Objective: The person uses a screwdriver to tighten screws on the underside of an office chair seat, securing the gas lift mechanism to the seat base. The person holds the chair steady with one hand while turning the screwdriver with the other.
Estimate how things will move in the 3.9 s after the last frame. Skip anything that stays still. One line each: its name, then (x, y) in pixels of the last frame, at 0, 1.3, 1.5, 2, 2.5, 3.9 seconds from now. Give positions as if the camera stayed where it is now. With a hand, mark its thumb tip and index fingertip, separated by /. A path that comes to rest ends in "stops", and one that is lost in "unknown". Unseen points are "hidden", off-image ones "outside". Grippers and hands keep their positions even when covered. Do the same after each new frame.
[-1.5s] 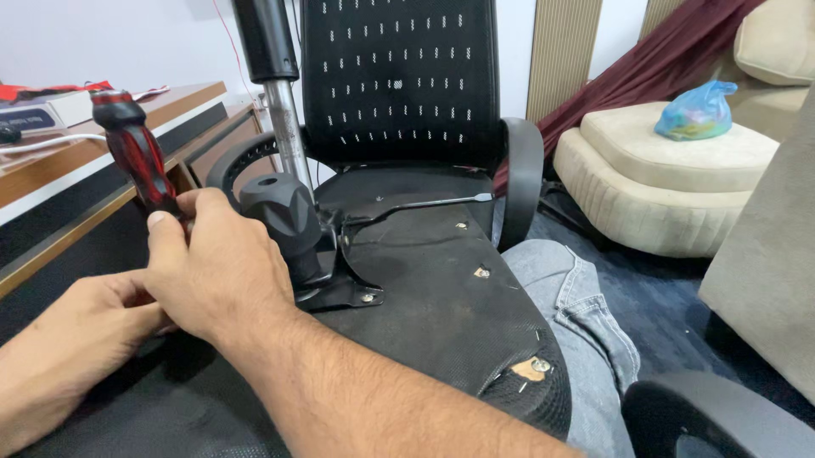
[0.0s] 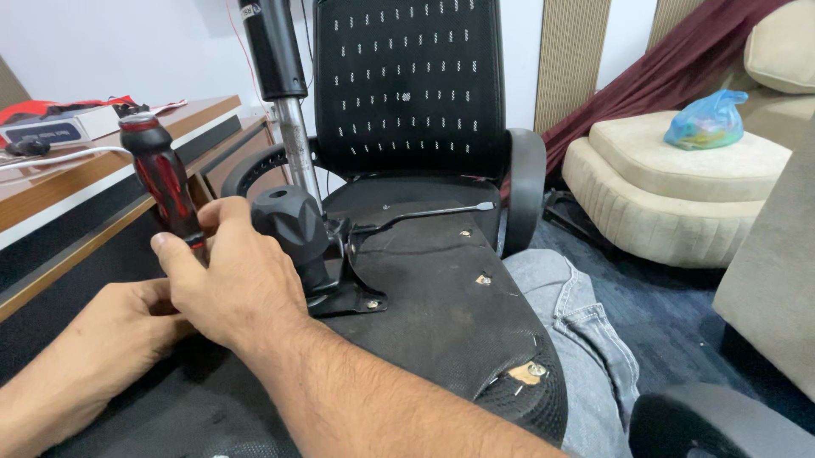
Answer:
right hand: (162, 241)/(212, 221) (191, 232)/(210, 223) (166, 233)/(221, 206) (169, 244)/(212, 214) (185, 247)/(196, 231) (162, 235)/(215, 211)

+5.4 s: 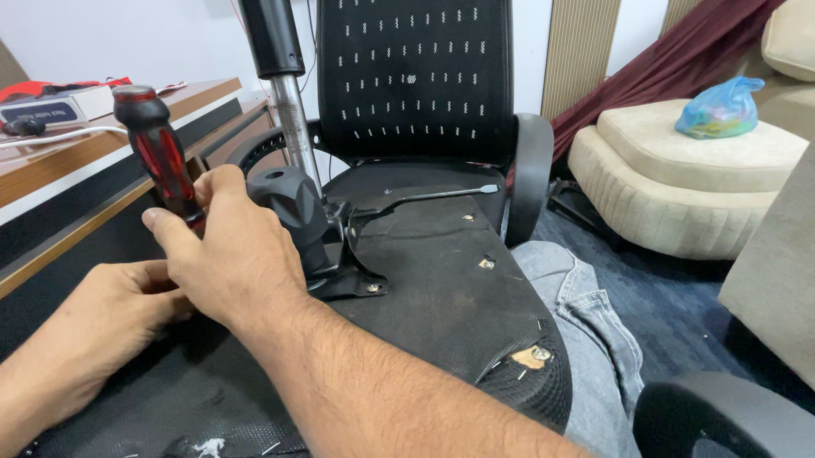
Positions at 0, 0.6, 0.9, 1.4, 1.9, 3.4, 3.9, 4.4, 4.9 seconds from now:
red and black screwdriver: (167, 170) (159, 171) (152, 167) (177, 168) (165, 165) (131, 181) (137, 180) (154, 175) (166, 169)
left hand: (188, 301)/(199, 304) (192, 302)/(201, 306) (203, 296)/(207, 302) (200, 300)/(211, 302) (203, 296)/(208, 303) (203, 296)/(210, 301) (197, 303)/(213, 306) (202, 307)/(211, 306) (208, 310)/(216, 305)
right hand: (159, 224)/(207, 202) (152, 218)/(197, 202) (151, 211)/(175, 197) (151, 199)/(192, 160) (149, 206)/(192, 169) (164, 254)/(190, 237) (179, 248)/(182, 243) (180, 252)/(203, 241) (193, 254)/(201, 246)

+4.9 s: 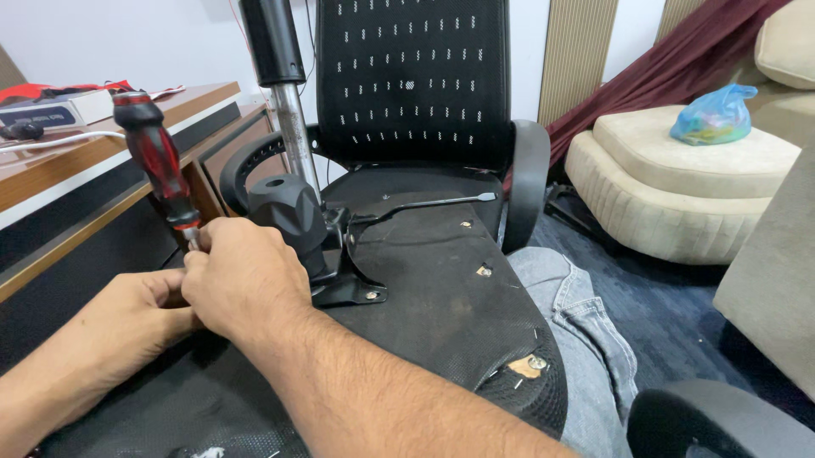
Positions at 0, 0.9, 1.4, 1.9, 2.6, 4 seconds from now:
red and black screwdriver: (167, 178) (142, 185) (149, 184) (154, 187) (157, 186) (136, 191)
left hand: (207, 317)/(215, 311) (202, 313)/(206, 314) (204, 311)/(211, 310) (208, 316)/(216, 306) (203, 309)/(213, 301) (203, 306)/(211, 293)
right hand: (192, 262)/(201, 253) (194, 262)/(189, 246) (192, 267)/(204, 250) (186, 271)/(195, 266) (191, 270)/(198, 264) (175, 267)/(194, 257)

